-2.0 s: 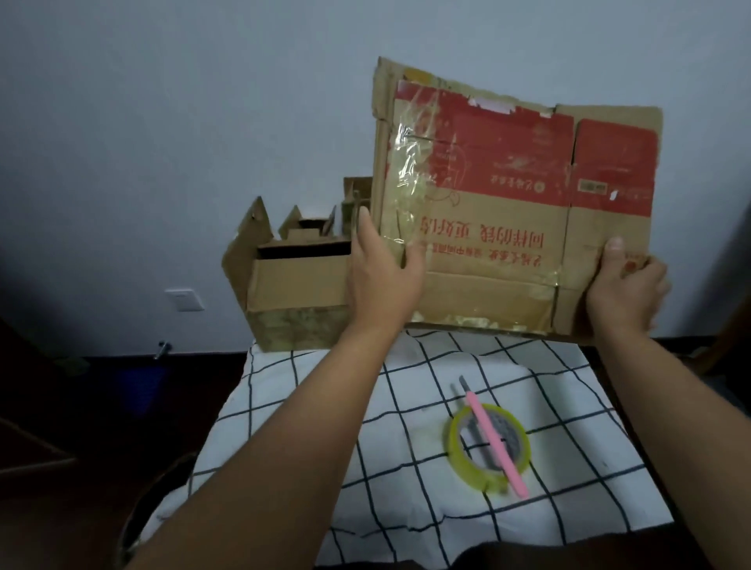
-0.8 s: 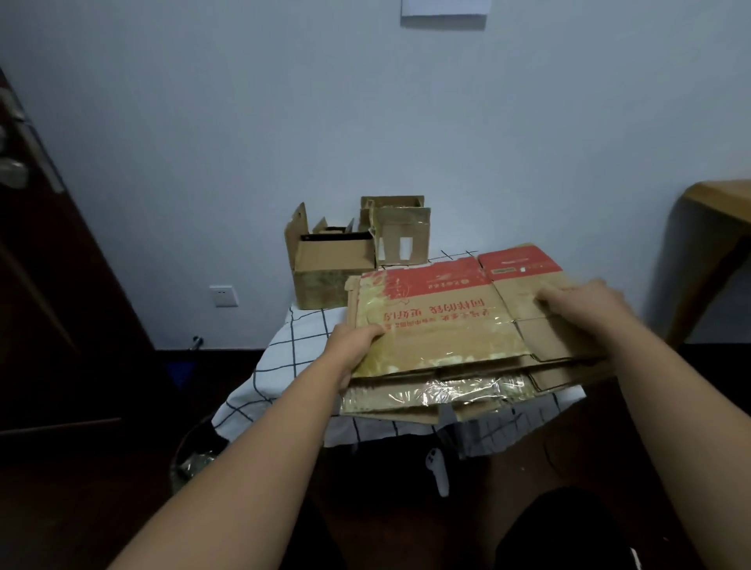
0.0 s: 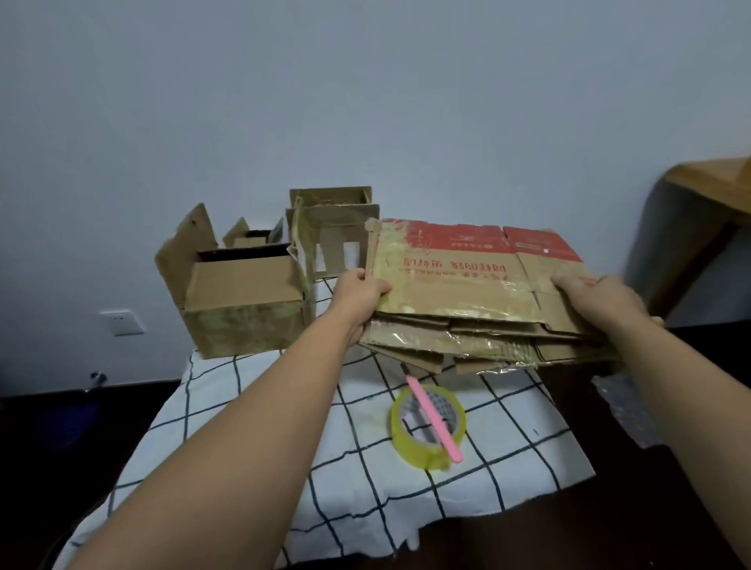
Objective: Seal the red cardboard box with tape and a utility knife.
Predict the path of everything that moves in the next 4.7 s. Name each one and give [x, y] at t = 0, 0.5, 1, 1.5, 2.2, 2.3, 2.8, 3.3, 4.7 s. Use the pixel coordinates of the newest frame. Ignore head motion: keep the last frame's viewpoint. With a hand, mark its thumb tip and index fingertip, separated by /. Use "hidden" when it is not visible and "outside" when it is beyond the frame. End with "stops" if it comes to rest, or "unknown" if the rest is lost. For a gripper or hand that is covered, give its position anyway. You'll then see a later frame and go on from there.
red and brown cardboard box: [475, 276] [475, 288] [470, 307] [456, 254] [178, 364] [168, 366] [200, 378] [162, 402] [213, 383]
flattened brown cardboard box: [479, 347] [472, 347] [465, 360] [469, 345] stops
left hand: [387, 287]/[386, 281] [396, 287]/[387, 288] [391, 312]/[380, 308] [362, 262]/[335, 260] [75, 426]/[22, 390] [79, 431]/[23, 392] [139, 437]/[77, 410] [46, 359]/[13, 309] [87, 334]/[60, 300]
right hand: [556, 268]/[598, 288] [528, 293]/[573, 312] [523, 307]/[571, 323] [548, 293]/[574, 276] [260, 398]/[361, 312] [233, 423]/[332, 313] [253, 416]/[306, 334] [214, 357]/[268, 269] [297, 313]/[305, 274]

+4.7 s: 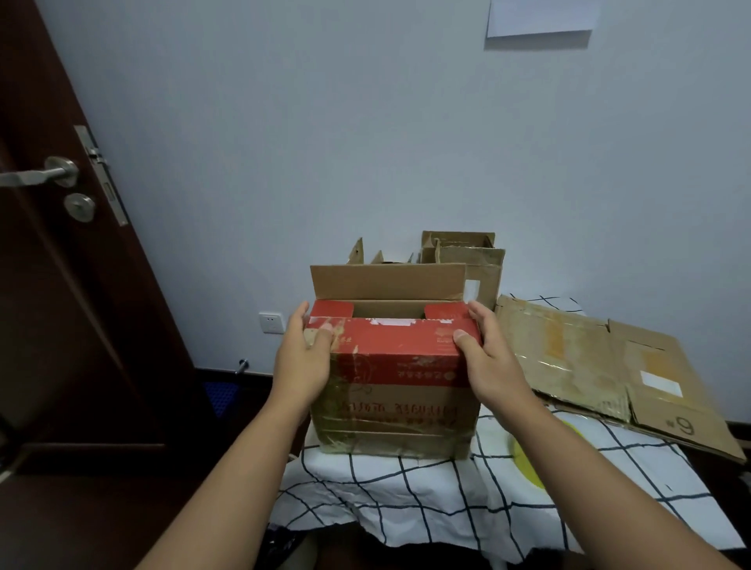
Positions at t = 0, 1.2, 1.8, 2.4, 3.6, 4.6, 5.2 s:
red and brown cardboard box: [393, 370] [412, 356] [413, 379] [415, 383] stops
yellow tape roll: [542, 456] [542, 456] [542, 456] [542, 456] [542, 456] [555, 450] [581, 407]
pink utility knife: [560, 444] [560, 444] hidden hidden [620, 421] [671, 508] [671, 508]
left hand: [323, 321]/[305, 297] [341, 297]/[319, 279] [368, 324]/[361, 261] [419, 367]/[385, 309] [406, 338]/[384, 322] stops
right hand: [461, 329]/[466, 300] [471, 298]/[482, 273] [468, 338]/[500, 306] [467, 340]/[461, 320] [610, 420]/[614, 436] [554, 465]/[547, 459] [572, 430]/[571, 425]

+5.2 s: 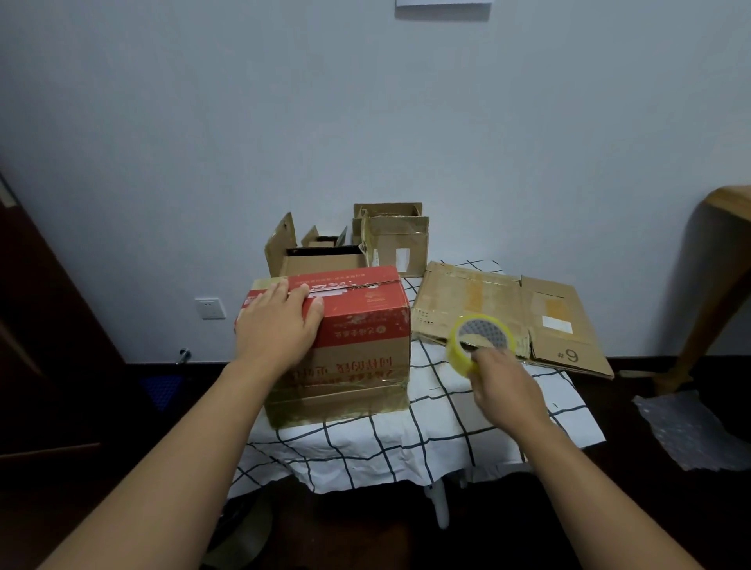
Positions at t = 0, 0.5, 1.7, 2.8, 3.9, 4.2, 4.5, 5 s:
red and brown cardboard box: [336, 343] [338, 344] [320, 342] stops
yellow tape roll: [481, 346] [475, 258] [312, 274] [310, 262] [319, 240] [316, 247] [319, 244] [306, 258]
left hand: [321, 297]/[304, 289] [323, 297]/[308, 285] [264, 234]/[279, 240] [244, 265]/[239, 261] [259, 262]/[247, 254] [252, 261]/[244, 262] [243, 255]/[245, 256] [228, 271]/[228, 269]
right hand: [473, 366]/[473, 362] [467, 292]/[468, 282] [325, 303]/[320, 286] [326, 278]/[322, 261] [349, 248]/[340, 217] [335, 236]/[341, 233] [344, 238]/[343, 239] [327, 258]/[332, 256]

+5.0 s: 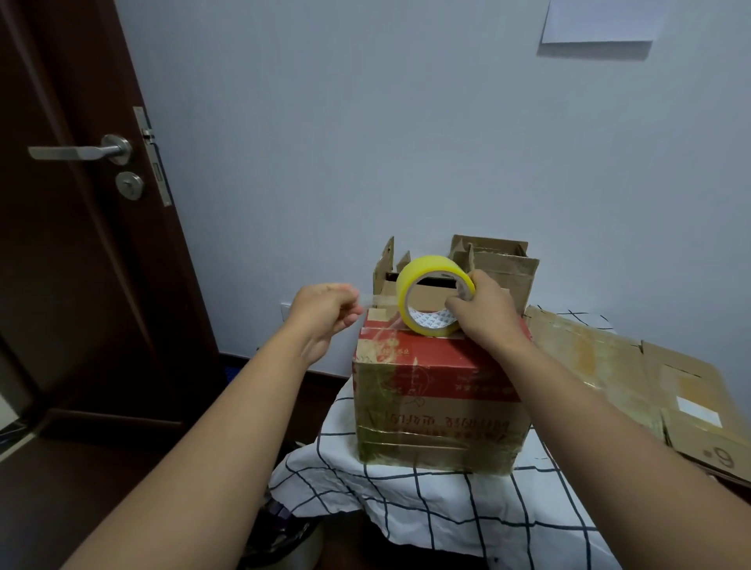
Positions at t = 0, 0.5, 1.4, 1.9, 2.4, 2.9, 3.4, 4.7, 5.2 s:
red and brown cardboard box: [438, 389] [438, 389] [438, 389] [439, 390] [446, 388] [451, 386] [458, 388] stops
yellow tape roll: [435, 295] [423, 297] [438, 301] [439, 302] [435, 303] [458, 301] [459, 301] [492, 302] [493, 303]
left hand: [353, 295]/[353, 294] [318, 302]/[317, 287] [338, 333]/[333, 323] [360, 340]/[347, 334] [400, 340]/[372, 301] [404, 335]/[386, 306] [423, 336]/[399, 308] [445, 342]/[427, 312] [469, 370]/[437, 312]
right hand: [453, 297]/[459, 296] [447, 298]/[445, 277] [455, 298]/[452, 294] [455, 301]/[454, 293] [443, 318]/[455, 294] [482, 295]/[475, 274] [461, 321]/[477, 296] [491, 318]/[503, 302] [505, 313]/[506, 297]

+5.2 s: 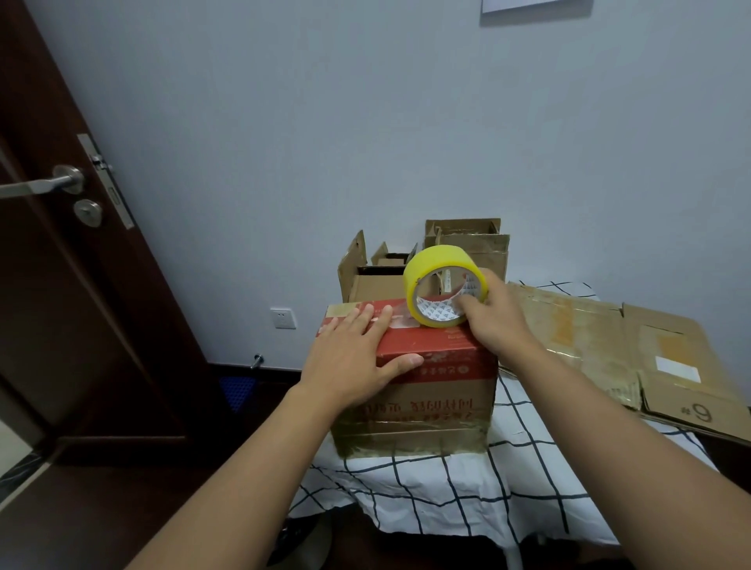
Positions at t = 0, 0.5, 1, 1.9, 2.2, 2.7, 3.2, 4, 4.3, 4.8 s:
red and brown cardboard box: [411, 375] [407, 372] [407, 374] [390, 371] [391, 371] [392, 371] [394, 368] [395, 365] stops
yellow tape roll: [445, 286] [454, 281] [479, 278] [488, 284] [504, 286] [537, 299] [549, 300] [616, 335] [597, 360] [580, 368]
left hand: [419, 355]/[390, 301] [439, 356]/[400, 300] [451, 360]/[423, 301] [439, 367]/[422, 302] [463, 371]/[434, 300] [460, 364]/[440, 303] [485, 370]/[455, 297] [483, 355]/[480, 309] [494, 347]/[484, 310] [484, 398]/[485, 337]
right hand: [457, 294]/[457, 278] [456, 302]/[453, 300] [468, 297]/[469, 286] [495, 293]/[489, 293] [480, 308]/[495, 293] [517, 313]/[512, 302] [496, 326]/[492, 327] [552, 358]/[550, 351] [537, 375]/[535, 368] [502, 384]/[507, 375]

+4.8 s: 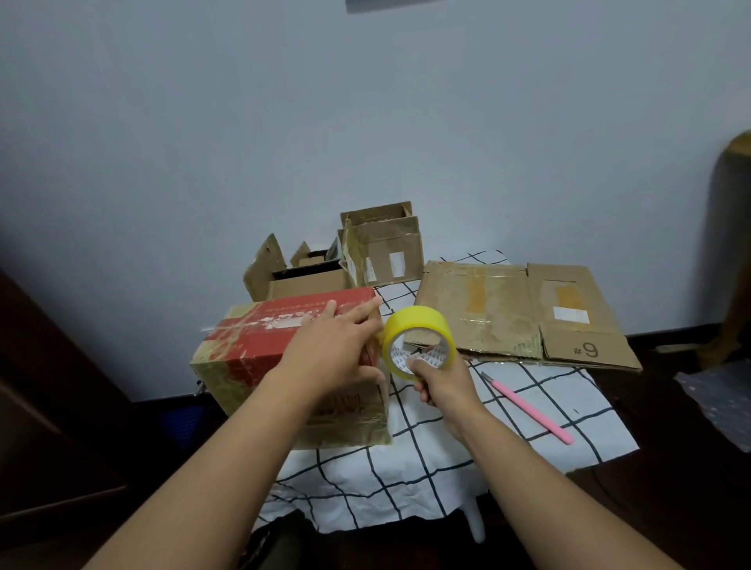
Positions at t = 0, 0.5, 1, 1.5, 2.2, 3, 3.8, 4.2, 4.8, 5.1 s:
yellow tape roll: [418, 343] [457, 374] [464, 388] [429, 389] stops
pink utility knife: [529, 409] [529, 409] [525, 403] [522, 398] [419, 273] [412, 289] [412, 294] [399, 283] [446, 284] [410, 343]
left hand: [387, 382]/[385, 322] [388, 374]/[379, 321] [391, 369]/[382, 317] [390, 367]/[383, 316] [385, 350]/[379, 316] stops
right hand: [411, 363]/[416, 354] [481, 381]/[480, 348] [483, 400]/[504, 353] [542, 404]/[538, 392] [437, 260]/[429, 271] [411, 294]/[408, 302] [404, 302]/[401, 310] [396, 294]/[394, 305] [426, 290]/[428, 289] [401, 343]/[410, 343]

